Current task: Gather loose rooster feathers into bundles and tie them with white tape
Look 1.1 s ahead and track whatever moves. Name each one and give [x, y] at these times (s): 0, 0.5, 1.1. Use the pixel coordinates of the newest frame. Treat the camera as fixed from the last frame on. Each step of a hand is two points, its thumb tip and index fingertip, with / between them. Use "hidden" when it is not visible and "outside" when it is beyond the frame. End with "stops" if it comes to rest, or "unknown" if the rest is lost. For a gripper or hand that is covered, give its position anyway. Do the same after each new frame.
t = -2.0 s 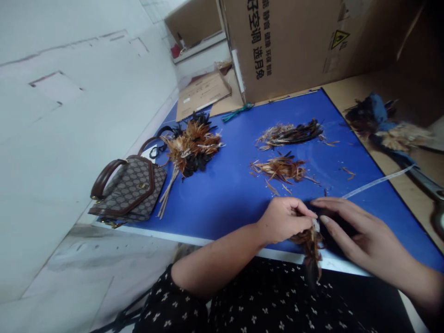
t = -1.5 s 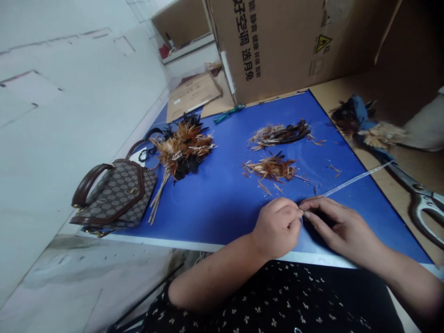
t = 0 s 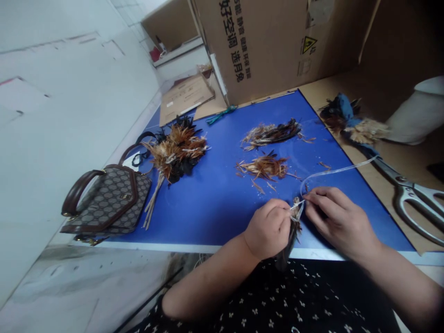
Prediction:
brown and black feather bundle: [290, 231] [289, 242] [284, 245]
white tape strip: [330, 172] [337, 180] [336, 181]
left hand: [287, 217]/[293, 220] [291, 210]/[290, 212] [283, 211]/[284, 214]
right hand: [307, 207]/[304, 201] [300, 212]/[308, 219] [302, 211]/[309, 221]

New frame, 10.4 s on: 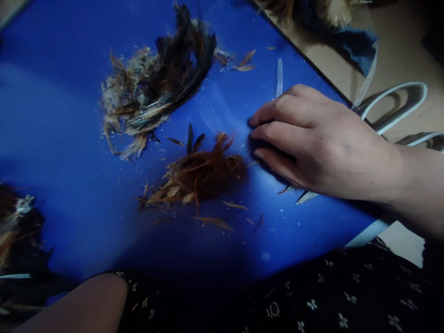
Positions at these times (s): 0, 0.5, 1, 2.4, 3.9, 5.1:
small bunch of brown feathers: hidden hidden hidden hidden [126, 271] [172, 258]
right hand: [261, 153]/[256, 151] [262, 151]/[254, 148] [262, 156]/[253, 151] [200, 239]/[204, 232] [188, 226]/[185, 224] [180, 270]/[183, 260]

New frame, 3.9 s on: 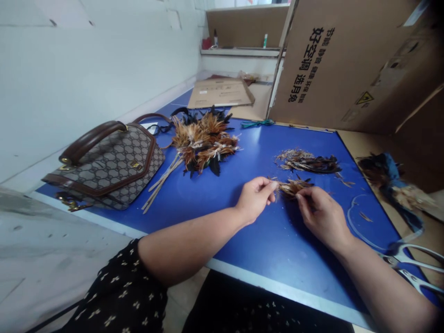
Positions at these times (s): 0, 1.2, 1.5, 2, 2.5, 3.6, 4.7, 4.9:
small bunch of brown feathers: [279, 187] [291, 198] [288, 196] [285, 194] [288, 200] [290, 205] stops
left hand: [281, 183]/[278, 190] [293, 196]/[294, 194] [291, 192]/[290, 194] [287, 186]/[286, 190] [291, 191]/[289, 197] [294, 204]/[289, 211] [294, 203]/[288, 210] [296, 207]/[290, 213]
right hand: [298, 198]/[297, 197] [292, 203]/[291, 203] [293, 203]/[291, 203] [293, 205]/[293, 206] [291, 208]/[290, 208] [294, 203]/[294, 207] stops

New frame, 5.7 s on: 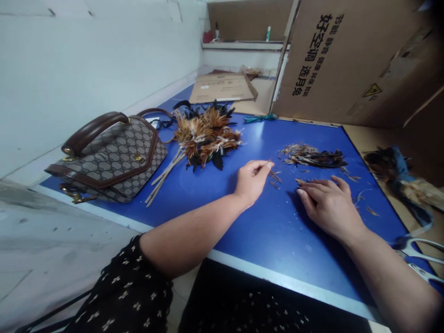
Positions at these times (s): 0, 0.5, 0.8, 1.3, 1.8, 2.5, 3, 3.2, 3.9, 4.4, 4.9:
pile of loose brown feathers: [309, 185] [335, 205] stops
small bunch of brown feathers: [273, 171] [269, 164] [270, 167] [281, 177] [284, 182] [287, 185] [270, 166] [269, 167] [270, 170] [288, 183] [280, 184]
left hand: [273, 164]/[273, 165] [268, 160]/[271, 163] [270, 162]/[273, 166] [286, 172]/[286, 176] [289, 176]/[286, 181] [289, 180]/[285, 186] [271, 160]/[270, 166] [269, 160]/[269, 164] [272, 164]/[272, 168] [287, 181]/[292, 186] [283, 175]/[281, 182]
right hand: [299, 193]/[297, 191] [283, 184]/[283, 183] [285, 180]/[287, 185] [291, 181]/[292, 185] [286, 185]/[286, 189] [292, 181]/[290, 180] [279, 190]/[274, 185] [289, 187]/[285, 188] [288, 195]/[291, 200] [288, 191]/[293, 195] [291, 187]/[294, 181]

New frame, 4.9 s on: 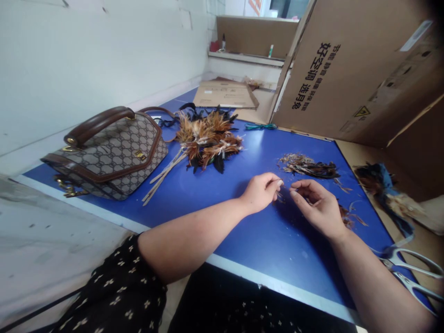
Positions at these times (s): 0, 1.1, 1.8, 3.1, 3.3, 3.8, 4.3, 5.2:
small bunch of brown feathers: [280, 191] [279, 190] [286, 190] [286, 192] [286, 193] [286, 192] [287, 192] [278, 179]
left hand: [283, 182]/[280, 189] [281, 184]/[280, 189] [289, 182]/[284, 188] [288, 191]/[282, 197] [289, 192]/[283, 197] [288, 192]/[282, 197] [288, 192]/[284, 200] [278, 177]/[280, 182]
right hand: [291, 193]/[293, 188] [293, 191]/[293, 189] [287, 195]/[282, 185] [290, 194]/[289, 193] [291, 194]/[288, 184] [291, 194]/[284, 189] [292, 194]/[289, 192] [293, 193]/[294, 194]

